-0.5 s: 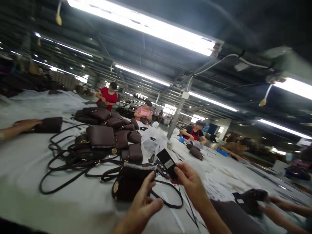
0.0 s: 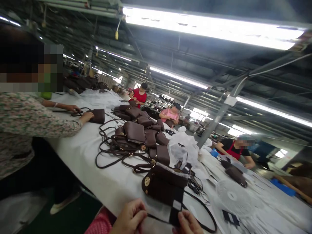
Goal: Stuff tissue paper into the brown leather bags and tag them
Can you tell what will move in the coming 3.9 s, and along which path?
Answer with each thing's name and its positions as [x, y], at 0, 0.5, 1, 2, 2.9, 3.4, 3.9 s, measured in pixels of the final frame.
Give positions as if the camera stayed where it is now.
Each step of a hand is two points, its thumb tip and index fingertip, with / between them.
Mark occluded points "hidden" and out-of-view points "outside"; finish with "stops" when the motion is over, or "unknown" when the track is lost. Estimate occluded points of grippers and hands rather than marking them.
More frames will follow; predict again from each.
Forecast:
black hang tag: [176, 209] hidden hidden hidden hidden [170, 185] [163, 184]
left hand: [149, 212]/[145, 218] [154, 188]/[153, 195] [156, 166]/[157, 170] [152, 165]/[151, 163] [154, 174]/[155, 177] [143, 170]/[145, 171] [151, 168]/[150, 166]
right hand: [179, 212]/[179, 217] [148, 197]/[143, 195] [158, 163]/[158, 169] [161, 168]/[163, 174] [158, 169]/[158, 173] [156, 170]/[152, 169] [152, 167]/[154, 173]

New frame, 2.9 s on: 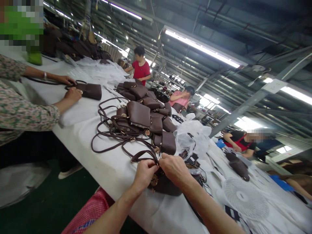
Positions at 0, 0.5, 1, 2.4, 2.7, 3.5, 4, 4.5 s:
brown leather bag with gold charm: [167, 182] [165, 182] [164, 182] [171, 182] [167, 183] [169, 184] [169, 183] [174, 182]
black hang tag: hidden [178, 186] [169, 183] [160, 177] hidden hidden hidden hidden
left hand: [157, 167]/[159, 170] [145, 162]/[147, 165] [155, 163]/[154, 159] [150, 161]/[150, 158] [153, 161]/[153, 154] [150, 154]/[154, 152] [146, 157]/[148, 155] [150, 158]/[146, 165]
right hand: [163, 163]/[162, 167] [161, 164]/[156, 162] [156, 160]/[157, 167] [169, 170]/[159, 161] [161, 172]/[158, 171] [157, 153]/[154, 156] [154, 157]/[151, 157] [148, 163]/[147, 164]

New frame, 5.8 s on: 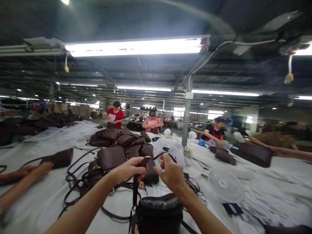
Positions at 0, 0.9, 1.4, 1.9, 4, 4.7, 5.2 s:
brown leather bag with gold charm: [158, 216] [149, 209] [129, 214] [128, 212] [137, 207] [135, 214] [129, 216]
white tissue paper strip: hidden hidden hidden hidden hidden outside [129, 171]
left hand: [147, 173]/[148, 170] [123, 152]/[123, 156] [132, 155]/[130, 155] [120, 152]/[121, 158] [143, 176]/[139, 179] [139, 173]/[139, 174] [133, 193]/[139, 172]
right hand: [158, 167]/[160, 162] [172, 182]/[182, 191] [157, 167]/[166, 176] [155, 161]/[161, 168] unknown

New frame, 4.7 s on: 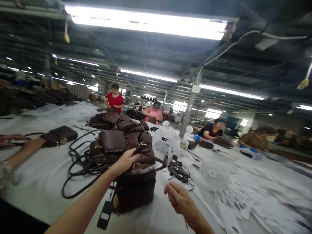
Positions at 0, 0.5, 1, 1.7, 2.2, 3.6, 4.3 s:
brown leather bag with gold charm: [136, 188] [130, 189] [130, 190] [131, 193] [133, 192] [136, 188] [133, 184]
black hang tag: [105, 216] hidden hidden hidden hidden hidden [105, 204]
white tissue paper strip: [184, 220] [131, 152] [133, 153] [133, 155] [140, 160] [140, 162] [137, 147]
left hand: [141, 155]/[140, 156] [134, 171]/[141, 154] [137, 169]/[138, 152] [134, 156]/[134, 161] [136, 158]/[140, 163] [136, 162]/[137, 165] [133, 155]/[134, 156]
right hand: [165, 184]/[165, 194] [135, 165]/[135, 168] [133, 161]/[132, 160] [134, 165]/[137, 167] unknown

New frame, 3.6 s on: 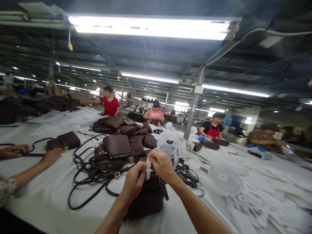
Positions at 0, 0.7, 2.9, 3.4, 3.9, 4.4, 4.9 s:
brown leather bag with gold charm: [146, 198] [143, 193] [149, 191] [146, 192] [147, 191] [146, 191] [143, 204]
white tissue paper strip: [148, 169] [144, 153] hidden hidden hidden hidden hidden
left hand: [144, 169]/[146, 172] [141, 162]/[142, 162] [143, 197]/[146, 195] [150, 173]/[148, 181] [144, 173]/[144, 166] [133, 171]/[137, 170] [130, 170]/[132, 170]
right hand: [151, 158]/[149, 161] [149, 170]/[147, 166] unknown

